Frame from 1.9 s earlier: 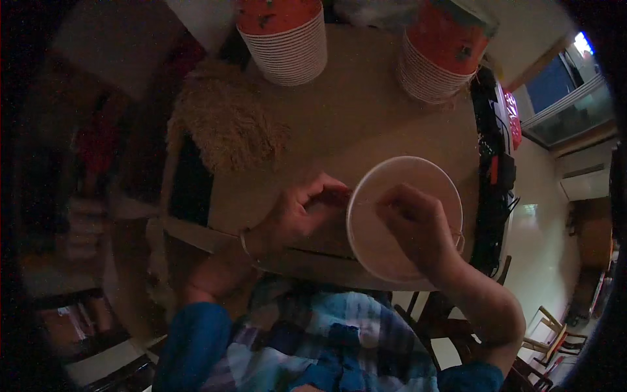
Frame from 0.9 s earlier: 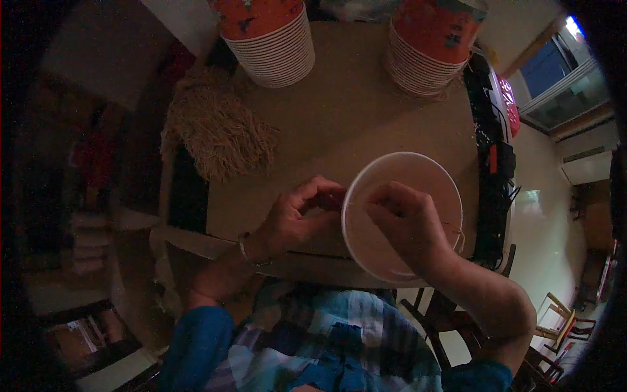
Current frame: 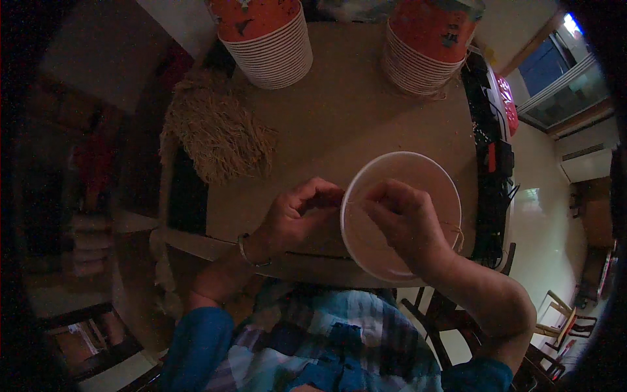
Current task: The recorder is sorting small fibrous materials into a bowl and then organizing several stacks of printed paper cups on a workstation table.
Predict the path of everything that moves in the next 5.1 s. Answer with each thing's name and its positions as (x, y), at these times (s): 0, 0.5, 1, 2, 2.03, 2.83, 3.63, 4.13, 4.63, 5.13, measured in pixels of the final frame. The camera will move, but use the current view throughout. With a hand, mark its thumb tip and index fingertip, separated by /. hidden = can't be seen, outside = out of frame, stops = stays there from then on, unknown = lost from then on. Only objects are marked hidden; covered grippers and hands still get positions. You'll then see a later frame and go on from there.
left hand: (336, 215)/(342, 195) (334, 214)/(342, 197) (334, 212)/(342, 197) (339, 202)/(342, 194) (340, 202)/(342, 195) (340, 201)/(342, 193) (334, 184)/(338, 171) (366, 208)/(357, 203) (362, 201)/(354, 198) (363, 203)/(353, 201)
right hand: (366, 207)/(366, 204) (367, 204)/(367, 204) (364, 203)/(364, 203) (362, 199)/(363, 202) (362, 199)/(363, 202) (362, 196)/(363, 200) (379, 202)/(379, 204) (387, 211)/(386, 210) (379, 209)/(379, 205) (382, 208)/(379, 206)

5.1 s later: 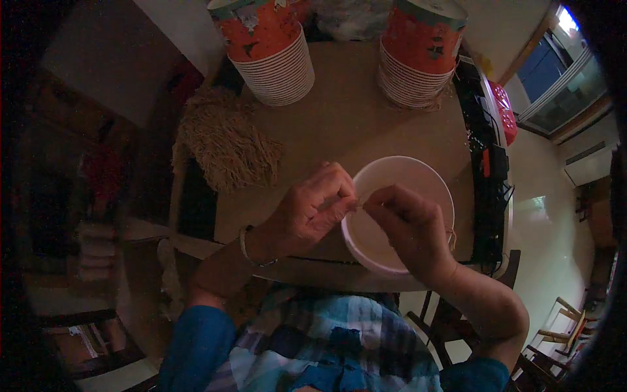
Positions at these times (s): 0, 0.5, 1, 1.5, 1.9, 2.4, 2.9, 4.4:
left hand: (354, 205)/(346, 203) (351, 208)/(347, 205) (337, 199)/(338, 193) (331, 204)/(337, 192) (334, 209)/(342, 195) (335, 208)/(342, 196) (335, 207)/(341, 197) (305, 180)/(306, 179)
right hand: (373, 210)/(370, 208) (371, 209)/(369, 210) (368, 209)/(366, 212) (366, 210)/(365, 211) (362, 209)/(359, 210) stops

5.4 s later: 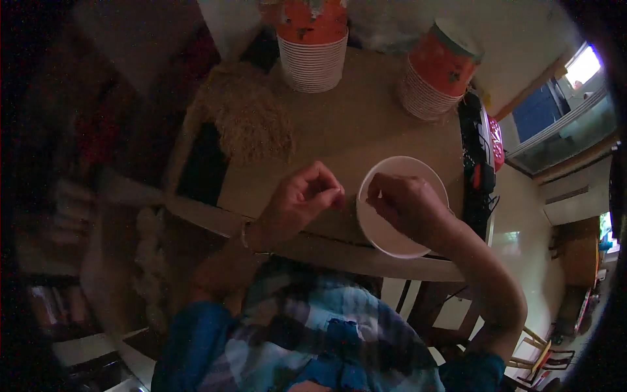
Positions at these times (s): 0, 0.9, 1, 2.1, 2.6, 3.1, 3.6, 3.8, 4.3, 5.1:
piece of tan twine: (370, 201) (371, 182) (371, 182) (447, 215) (450, 222) (446, 217) (447, 214) (447, 216) (444, 212) (445, 208)
left hand: (334, 192)/(334, 191) (362, 185)/(368, 177) (364, 184)/(369, 176) (360, 215)/(360, 207) (360, 218)/(359, 202) (361, 217)/(360, 203) (361, 215)/(358, 207) (361, 215)/(360, 210) (351, 216)/(350, 216) (356, 226)/(355, 221)
right hand: (375, 201)/(376, 197) (379, 219)/(370, 197) (381, 217)/(374, 197) (380, 197)/(377, 208) (386, 192)/(373, 197) (384, 192)/(372, 200) (378, 194)/(366, 200) stops

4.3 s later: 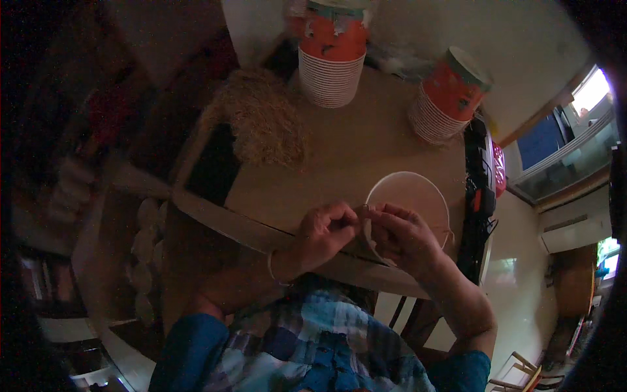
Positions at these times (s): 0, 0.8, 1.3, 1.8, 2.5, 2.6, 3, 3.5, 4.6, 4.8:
piece of tan twine: (444, 230) (445, 226) (448, 223) stops
left hand: (355, 228)/(354, 229) (360, 238)/(359, 233) (360, 238)/(360, 235) (359, 239)/(361, 234) (356, 217)/(356, 215) (357, 217)/(358, 214) (357, 217)/(358, 214) (359, 216)/(359, 214) (365, 221)/(366, 214) (365, 218)/(365, 214)
right hand: (379, 209)/(371, 215) (380, 212)/(375, 215) (372, 217)/(374, 215) (378, 215)/(375, 212) (373, 228)/(373, 228) (372, 228)/(374, 229) (377, 219)/(374, 220) (373, 224)/(372, 225) stops

